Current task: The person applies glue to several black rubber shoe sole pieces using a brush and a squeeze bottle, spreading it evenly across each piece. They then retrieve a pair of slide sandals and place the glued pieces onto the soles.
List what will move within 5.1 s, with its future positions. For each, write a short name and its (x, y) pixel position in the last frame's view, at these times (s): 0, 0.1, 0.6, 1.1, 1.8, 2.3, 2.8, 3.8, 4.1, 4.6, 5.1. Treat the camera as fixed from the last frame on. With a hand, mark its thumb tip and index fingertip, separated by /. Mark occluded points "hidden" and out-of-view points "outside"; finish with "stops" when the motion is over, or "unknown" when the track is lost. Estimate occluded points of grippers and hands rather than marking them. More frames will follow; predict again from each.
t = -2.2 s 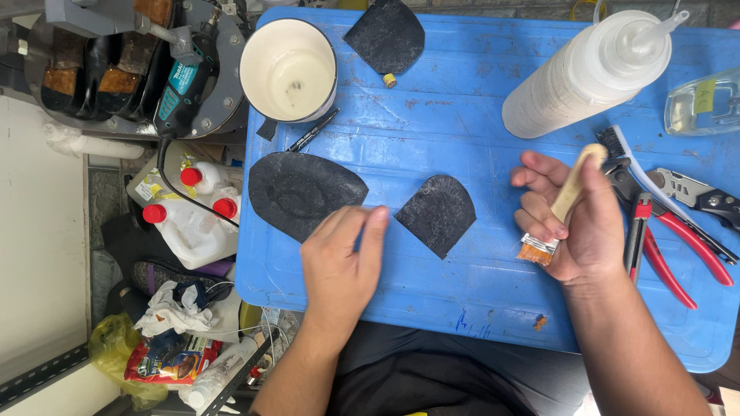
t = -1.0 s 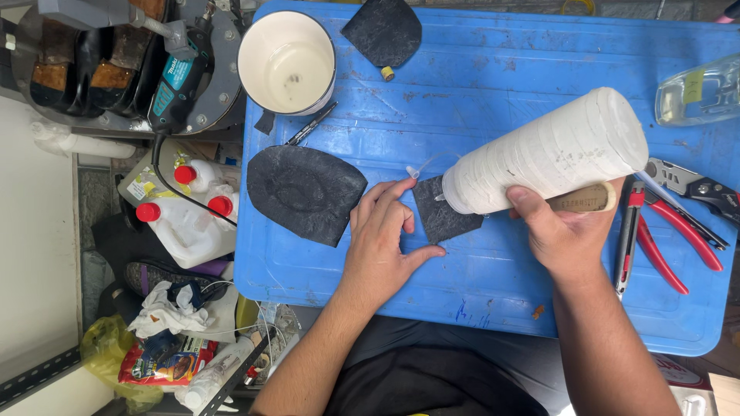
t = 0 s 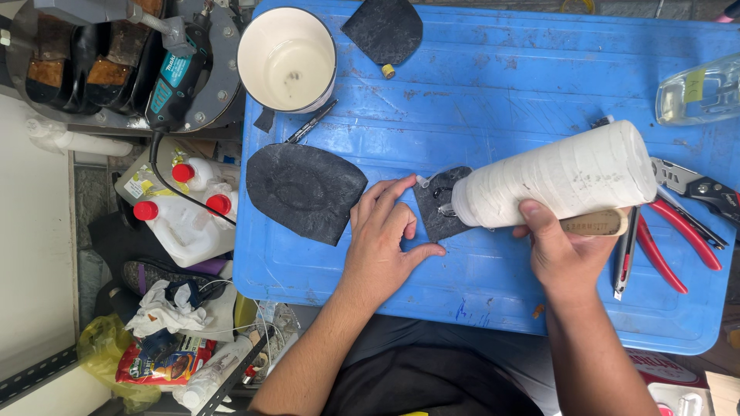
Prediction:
wooden-handled glue brush: (578, 224) (580, 224) (588, 224) (542, 197) (568, 177) (521, 164) (531, 181) (584, 211) (566, 215) (526, 230) (569, 208)
white squeeze bottle of glue: (553, 177) (556, 174) (589, 169) (555, 121) (588, 75) stops
small black rubber heel piece: (445, 205) (446, 205) (451, 206) (452, 205) (456, 210) (456, 211) (455, 209) (464, 215) (465, 218) (463, 217) (465, 210)
left hand: (444, 255)/(404, 237) (444, 255)/(404, 237) (439, 254)/(409, 227) (437, 252)/(413, 215) (439, 249)/(417, 215) (439, 251)/(432, 181) (444, 255)/(428, 190) (493, 269)/(433, 208) (453, 267)/(450, 168) (456, 256)/(450, 167) (491, 244)/(422, 172)
right hand: (532, 203)/(566, 176) (536, 195)/(561, 177) (606, 179)/(576, 171) (614, 121)/(551, 105) (609, 167)/(563, 166) (501, 165)/(524, 154) (516, 178)/(535, 170) (551, 200)/(580, 201) (549, 211)/(580, 209) (505, 220)/(535, 214) (539, 199)/(572, 199)

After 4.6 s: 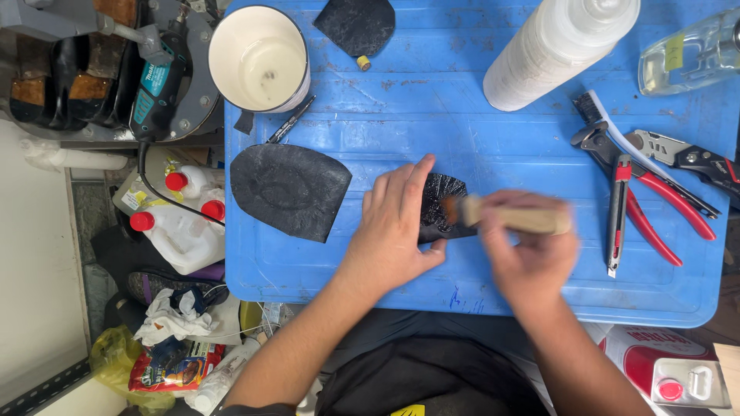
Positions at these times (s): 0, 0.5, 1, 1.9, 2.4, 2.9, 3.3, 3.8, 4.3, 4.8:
wooden-handled glue brush: (506, 215) (548, 189) (482, 213) (519, 158) (516, 194) (535, 199) (530, 190) (522, 193) (496, 204) (550, 183)
small black rubber heel piece: (443, 206) (445, 198) (441, 199) (440, 203) (442, 199) (437, 200) (437, 202) (427, 200) (425, 204) (431, 212)
left hand: (441, 245)/(426, 157) (475, 231)/(399, 163) (415, 230)/(458, 149) (443, 250)/(417, 168) (460, 235)/(412, 175) (464, 257)/(402, 156) (421, 244)/(430, 141) (423, 240)/(391, 167) (438, 249)/(388, 186) (427, 255)/(400, 163)
right hand: (486, 206)/(514, 197) (518, 183)/(549, 180) (468, 213)/(489, 198) (499, 156)/(524, 148) (502, 188)/(523, 182) (519, 195)/(549, 188) (504, 180)/(529, 180) (498, 184)/(520, 181) (484, 205)/(501, 196) (521, 182)/(548, 173)

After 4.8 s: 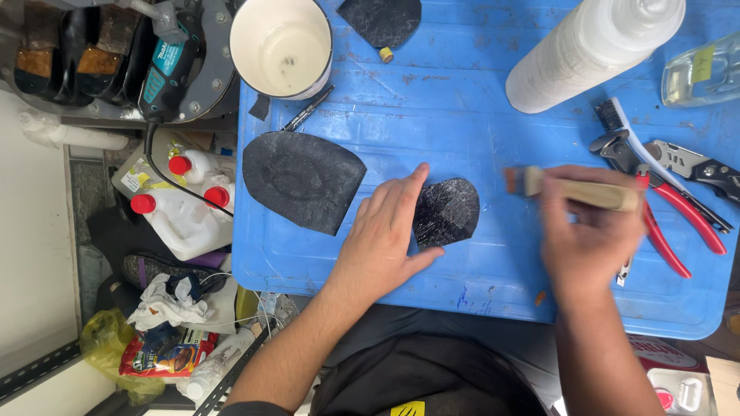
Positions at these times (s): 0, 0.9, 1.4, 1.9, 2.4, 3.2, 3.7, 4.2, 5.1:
wooden-handled glue brush: (571, 190) (557, 204) (543, 215) (521, 146) (579, 192) (571, 190) (580, 238) (557, 221) (542, 159)
white squeeze bottle of glue: (590, 53) (590, 53) (590, 53) (589, 50) (603, 121) (560, 138) (570, 185) (583, 162) (609, 56)
small black rubber heel piece: (446, 213) (462, 50) stops
small black rubber heel piece: (380, 18) (407, 7) (446, 159) (431, 190) (443, 197) stops
left hand: (441, 255)/(422, 161) (414, 61)/outside (435, 208)/(458, 96) (437, 232)/(406, 148) (438, 247)/(393, 178) (362, 210)/(350, 220) (361, 214)/(349, 220) (360, 206)/(352, 210) (426, 241)/(423, 136)
right hand: (541, 187)/(570, 180) (541, 203)/(570, 191) (578, 190)/(562, 198) (635, 88)/(501, 59) (591, 147)/(586, 135) (525, 162)/(562, 143) (535, 212)/(564, 185) (577, 181)/(567, 173) (643, 86)/(527, 84)

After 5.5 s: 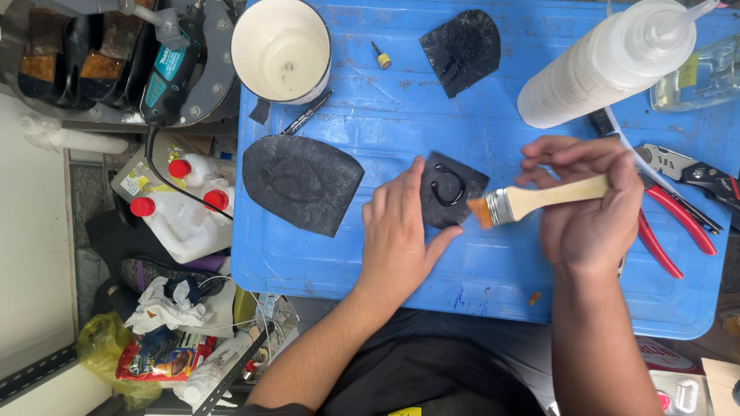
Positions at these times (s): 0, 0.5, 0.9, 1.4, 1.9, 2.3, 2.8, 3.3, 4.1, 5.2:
wooden-handled glue brush: (540, 198) (531, 198) (559, 185) (485, 195) (506, 173) (520, 149) (543, 163) (540, 183) (579, 184) (541, 187)
small black rubber heel piece: (451, 190) (462, 193) (452, 182) (465, 181) (453, 199) (454, 198) (453, 202) (463, 202) (478, 199) (468, 197)
left hand: (458, 237)/(418, 159) (465, 237)/(430, 152) (447, 217)/(419, 139) (477, 228)/(435, 146) (444, 248)/(436, 151) (447, 246)/(432, 150) (451, 249)/(429, 160) (478, 242)/(430, 172) (501, 232)/(435, 170) (462, 238)/(460, 134)
right hand: (634, 161)/(567, 173) (518, 192)/(551, 178) (539, 178)/(592, 156) (473, 198)/(480, 189) (486, 179)/(492, 166) (503, 151)/(508, 144) (525, 159)/(534, 149) (521, 183)/(530, 171) (561, 177)/(572, 169) (523, 186)/(532, 172)

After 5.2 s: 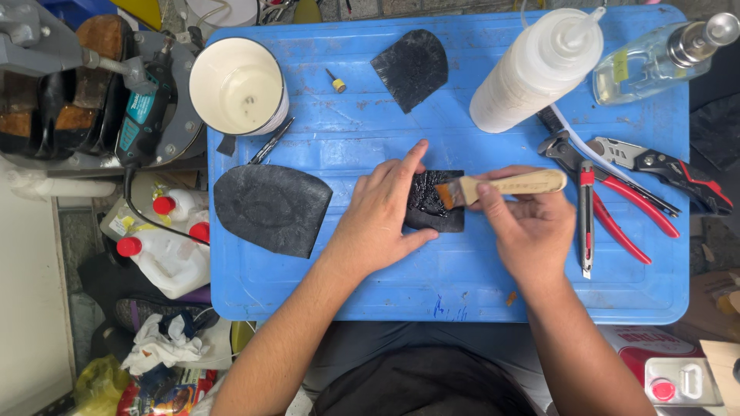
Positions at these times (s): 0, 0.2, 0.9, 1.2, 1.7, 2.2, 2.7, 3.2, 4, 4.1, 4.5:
wooden-handled glue brush: (502, 187) (519, 183) (490, 208) (490, 208) (492, 205) (513, 192) (471, 208) (482, 218) (533, 212) (487, 232) (539, 208)
small black rubber heel piece: (434, 201) (435, 202) (440, 203) (434, 206) (422, 211) (422, 214) (429, 213) (429, 210) (429, 216) (427, 218) (428, 223)
left hand: (436, 241)/(423, 142) (441, 240)/(412, 144) (457, 242)/(408, 157) (459, 235)/(397, 167) (404, 256)/(425, 152) (413, 254)/(427, 159) (443, 255)/(401, 174) (453, 247)/(397, 184) (411, 258)/(436, 161) (413, 260)/(436, 159) (429, 263)/(409, 165)
right hand: (486, 187)/(493, 173) (499, 178)/(504, 173) (476, 206)/(481, 199) (481, 207)/(490, 197) (474, 207)/(481, 194) (492, 190)/(503, 182) (460, 210)/(465, 203) (471, 218)/(477, 207) (512, 209)/(521, 200) (479, 232)/(485, 225) (516, 206)/(527, 196)

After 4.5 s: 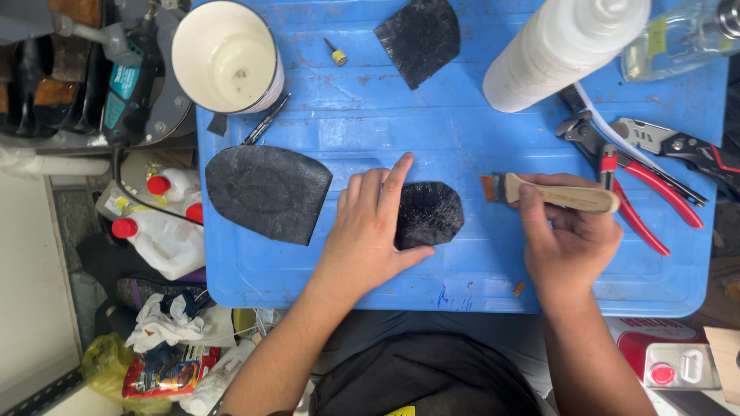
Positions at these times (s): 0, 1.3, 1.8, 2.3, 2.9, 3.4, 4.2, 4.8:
wooden-handled glue brush: (549, 194) (525, 156) (452, 216) (545, 187) (583, 199) (559, 204) (557, 205) (534, 201)
small black rubber heel piece: (429, 214) (436, 207) (435, 202) (438, 206) (430, 211) (332, 32) outside outside
large black rubber half-sole piece: (267, 192) (267, 192) (267, 192) (267, 192) (267, 192) (267, 192) (267, 192) (293, 189)
left hand: (431, 256)/(406, 153) (448, 250)/(398, 164) (443, 243)/(410, 178) (443, 244)/(407, 179) (439, 244)/(396, 186) (353, 78)/(278, 10) (322, 29)/outside (344, 214)/(216, 168)
right hand: (523, 193)/(536, 181) (503, 151)/(509, 141) (440, 223)/(446, 210) (520, 178)/(529, 169) (558, 195)/(570, 189) (542, 201)/(548, 195) (539, 202)/(556, 194) (532, 203)/(600, 151)

